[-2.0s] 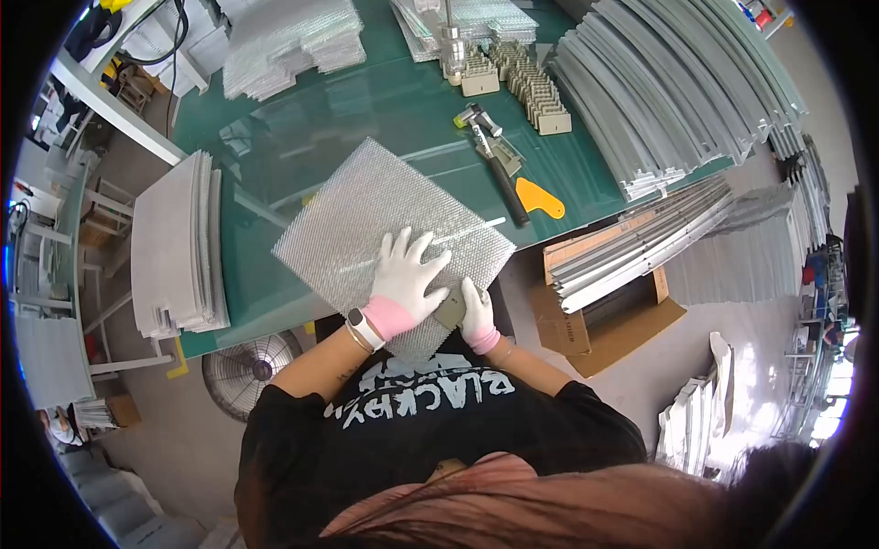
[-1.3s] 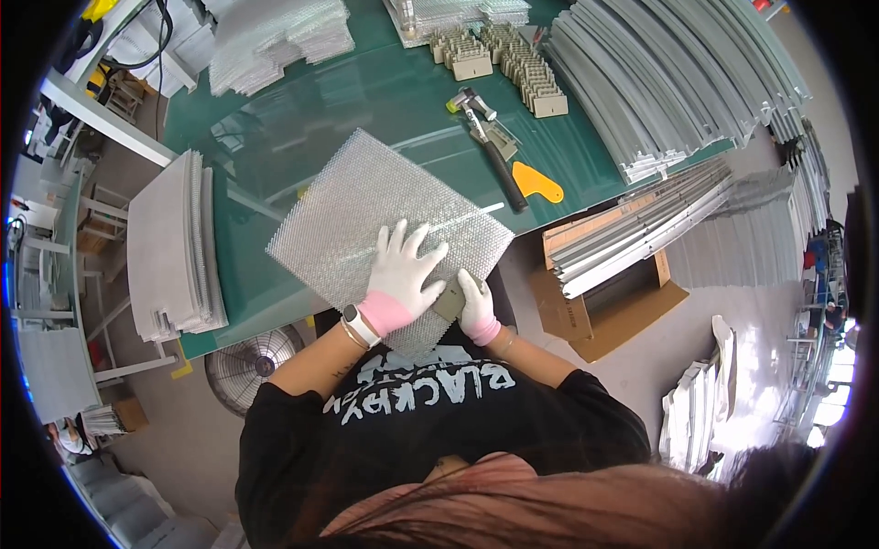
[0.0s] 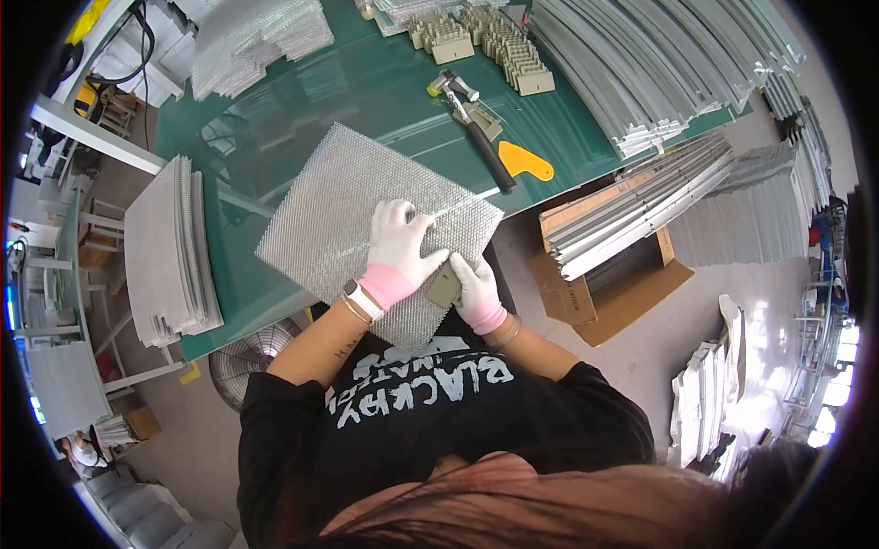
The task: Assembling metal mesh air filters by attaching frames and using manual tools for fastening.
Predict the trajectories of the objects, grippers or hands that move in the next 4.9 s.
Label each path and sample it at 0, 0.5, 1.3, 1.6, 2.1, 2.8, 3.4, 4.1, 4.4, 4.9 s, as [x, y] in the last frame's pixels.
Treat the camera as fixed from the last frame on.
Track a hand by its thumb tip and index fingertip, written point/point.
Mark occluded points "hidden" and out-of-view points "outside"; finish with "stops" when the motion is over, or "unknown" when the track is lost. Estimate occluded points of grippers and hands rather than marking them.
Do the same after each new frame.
silver metal mesh sheet: [371, 222] [367, 218] [362, 137] [322, 142] stops
olive-gray latch plate: [442, 287] [436, 279] [396, 211] [279, 250] stops
aluminum frame strip: hidden hidden [642, 210] [592, 235] [379, 279] [465, 226] [440, 217] [434, 212] [462, 211] [456, 226]
left hand: [441, 252]/[428, 223] [441, 251]/[428, 223] [392, 225]/[391, 178] [434, 241]/[449, 201] [195, 309]/[232, 278] [346, 315]/[314, 290] [367, 159]/[390, 154] [393, 147]/[403, 143] [392, 160]/[411, 151] [268, 215]/[276, 195]
right hand: [454, 256]/[447, 243] [452, 249]/[439, 250] [570, 247]/[561, 241] [492, 282]/[482, 273] [581, 220]/[566, 220] [425, 132]/[426, 150] [443, 227]/[442, 191] [430, 213]/[426, 178] [400, 144]/[399, 130] [404, 146]/[406, 147]

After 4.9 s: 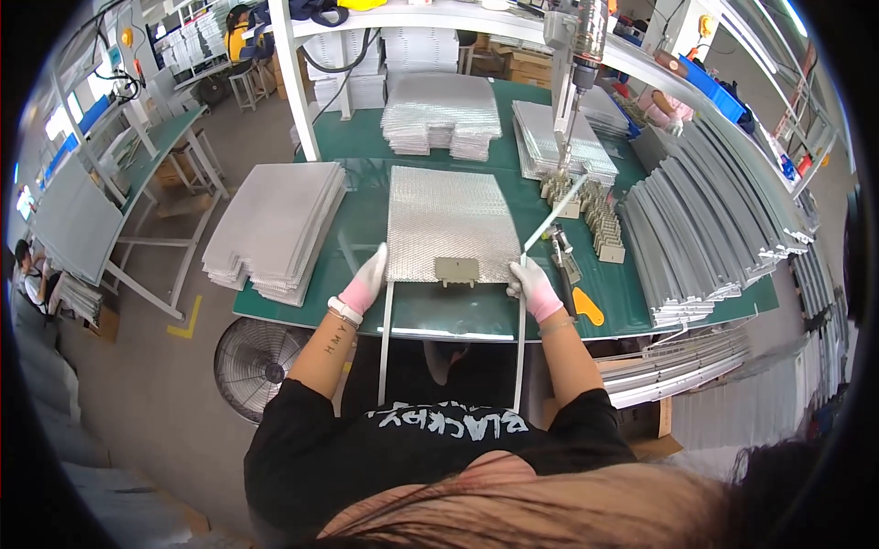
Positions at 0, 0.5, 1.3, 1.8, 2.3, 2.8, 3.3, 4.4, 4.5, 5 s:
silver metal mesh sheet: [450, 224] [481, 207] [488, 196] [402, 185] [457, 87] [450, 176] [451, 218] [446, 241] [449, 239] [446, 319]
olive-gray latch plate: [456, 269] [468, 267] [470, 274] [403, 301] [458, 205] [445, 260] [444, 257] [433, 279] [430, 270] [429, 251]
aluminum frame strip: [521, 336] [525, 342] [533, 354] [500, 340] [551, 257] [542, 231] [542, 257] [541, 262] [545, 262] [526, 308]
left hand: [387, 255]/[398, 245] [411, 256]/[402, 233] [396, 278]/[396, 265] [306, 303]/[309, 273] [352, 200]/[349, 179] [380, 253]/[380, 238] [368, 232]/[370, 212] [367, 255]/[357, 230] [355, 223]/[353, 201] [317, 352]/[363, 349]
right hand: [510, 263]/[511, 264] [534, 282]/[532, 278] [552, 295]/[550, 287] [489, 302]/[495, 275] [536, 205]/[551, 230] [509, 261]/[510, 245] [533, 234]/[531, 217] [550, 241]/[548, 219] [558, 216]/[555, 200] [552, 348]/[554, 345]

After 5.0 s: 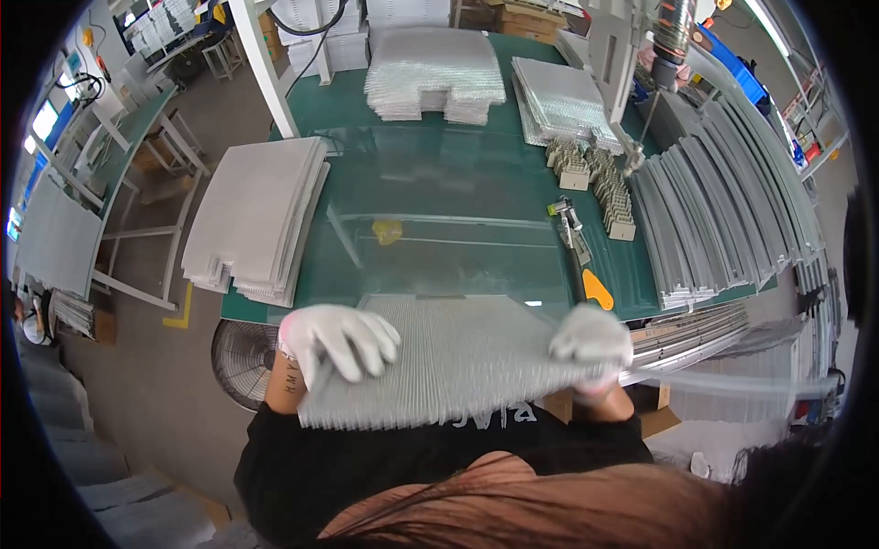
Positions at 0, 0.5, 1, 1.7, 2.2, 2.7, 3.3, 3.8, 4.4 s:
silver metal mesh sheet: [460, 360] [440, 376] [446, 256] [425, 360] [429, 362] [426, 358] [428, 211] [432, 209] [429, 217]
olive-gray latch plate: [439, 296] [447, 291] [440, 288] [432, 285] [436, 282] [439, 280] [430, 272] stops
aluminum frame strip: [547, 324] [537, 314] [573, 252] [529, 317] [532, 316] [526, 312] [545, 210] [534, 231] [533, 234]
left hand: [313, 381]/[364, 374] [405, 346]/[445, 319] [331, 257]/[331, 259] [363, 301]/[374, 286] [437, 304]/[458, 287] [439, 292]/[449, 289] [309, 187]/[301, 185] [312, 175]/[308, 157] [314, 195]/[308, 175]
right hand: [574, 368]/[573, 359] [569, 399]/[568, 381] [563, 238]/[554, 232] [545, 408]/[543, 388] [551, 390]/[552, 367] [547, 390]/[544, 367] [484, 253]/[512, 217] [537, 197]/[535, 185] [538, 181]/[632, 141]

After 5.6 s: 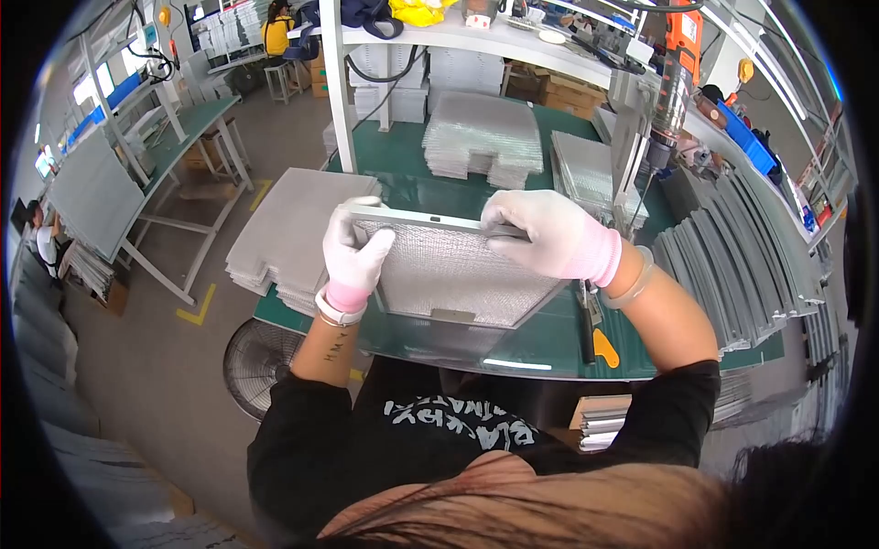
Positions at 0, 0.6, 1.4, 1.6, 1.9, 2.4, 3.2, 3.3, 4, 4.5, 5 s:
silver metal mesh sheet: [457, 272] [451, 261] [454, 269] [460, 258] [462, 266] [440, 247] [432, 246] [437, 244] [444, 246] [444, 229] [446, 227]
olive-gray latch plate: [452, 316] [448, 315] [454, 317] [453, 313] [424, 280] [377, 223] [368, 221] [373, 219] [382, 207] [388, 203] [391, 201]
aluminum frame strip: [545, 298] [543, 296] [544, 302] [552, 276] [458, 283] [427, 285] [419, 284] [423, 282] [429, 272] stops
mallet with yellow-green tip and black handle: [586, 316] [586, 316] [586, 316] [588, 315] [590, 314] [602, 328] [689, 251] [673, 264] [570, 317] stops
orange electric screwdriver with gray screw feeder: [670, 96] [670, 96] [670, 96] [670, 96] [670, 96] [670, 96] [670, 96] [670, 96] [670, 96] [642, 98] [612, 115]
left hand: [393, 233]/[378, 204] [385, 202]/[368, 180] [384, 216]/[371, 195] [356, 200]/[344, 174] [486, 238]/[507, 234] [546, 276]/[553, 229] [544, 261]/[546, 217] [547, 261]/[549, 217] [547, 284]/[553, 247] [549, 256]/[537, 248] [551, 254]/[542, 245]
right hand: [504, 246]/[473, 220] [499, 227]/[457, 196] [504, 244]/[472, 214] [582, 264]/[579, 244] [585, 336]/[594, 322] [607, 374]/[598, 368] [664, 327]/[684, 278] [640, 335]/[656, 289] [579, 343]/[585, 315] [653, 61]/[653, 35] [603, 81]/[593, 81]

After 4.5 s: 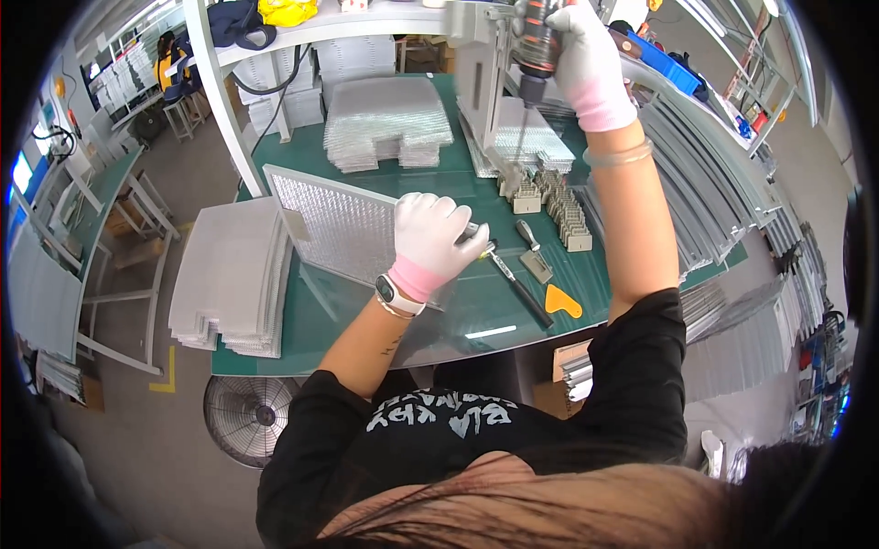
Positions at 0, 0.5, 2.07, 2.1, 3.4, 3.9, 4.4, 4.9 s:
silver metal mesh sheet: [360, 233] [361, 231] [389, 317] [395, 324] [455, 381] [463, 386] [449, 365] [395, 326]
olive-gray latch plate: [295, 224] [298, 222] [354, 257] [358, 267] hidden hidden [447, 331] [383, 255]
aluminum frame strip: [357, 281] [358, 280] [449, 289] [454, 294] [510, 379] [527, 384] [507, 367] [460, 306]
orange electric screwdriver with gray screw feeder: [540, 41] [506, 70] [539, 85] [536, 89] [499, 213] [526, 227] [554, 119] [515, 54]
left hand: [477, 229]/[462, 226] [478, 227]/[466, 220] [381, 415]/[370, 406] [372, 422]/[367, 414] [451, 364]/[449, 343] [462, 367]/[469, 342] [444, 334]/[425, 329] [365, 275]/[358, 258]
right hand: [548, 0]/outside [491, 33]/[480, 36] [550, 38]/[530, 42] [547, 43]/[527, 46] [498, 221]/[469, 175] [519, 264]/[478, 221] [556, 114]/[533, 89] [616, 146]/[654, 116]

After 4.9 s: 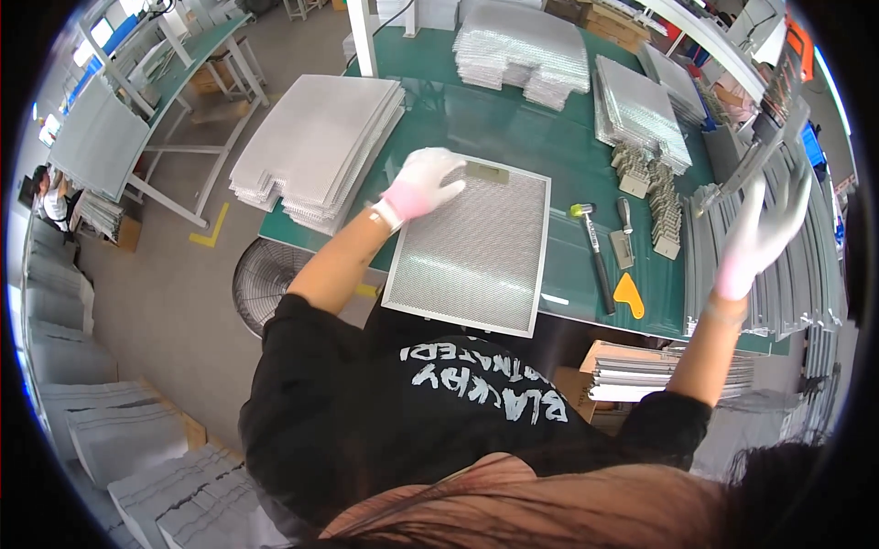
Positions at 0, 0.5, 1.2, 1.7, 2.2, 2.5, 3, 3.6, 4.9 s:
silver metal mesh sheet: [470, 247] [478, 235] [478, 235] [478, 235] [478, 235] [478, 193] [514, 157] [511, 131] [545, 228]
olive-gray latch plate: [486, 173] [496, 169] [496, 169] [496, 169] [496, 169] [475, 133] hidden hidden hidden
aluminum frame strip: [543, 255] [547, 251] [547, 251] [547, 251] [547, 251] [555, 231] [538, 213] [530, 205] [570, 326]
mallet with yellow-green tip and black handle: [597, 258] [594, 223] [477, 174] [581, 214] [582, 209] [621, 219] [654, 287] [608, 248] [635, 255]
left hand: [462, 184]/[461, 165] [364, 295]/[366, 281] [386, 290]/[401, 265] [400, 258]/[418, 246] [397, 256]/[417, 245] [395, 213]/[417, 192] [590, 191]/[593, 179] [594, 179]/[592, 168] [410, 89]/[467, 153]
right hand: [756, 179]/[796, 173] [587, 257]/[598, 228] [488, 214]/[486, 181] [579, 241]/[586, 212] [581, 236]/[583, 210] [607, 250]/[625, 222] [613, 302]/[618, 287] [576, 276]/[576, 262] [630, 276]/[643, 262]

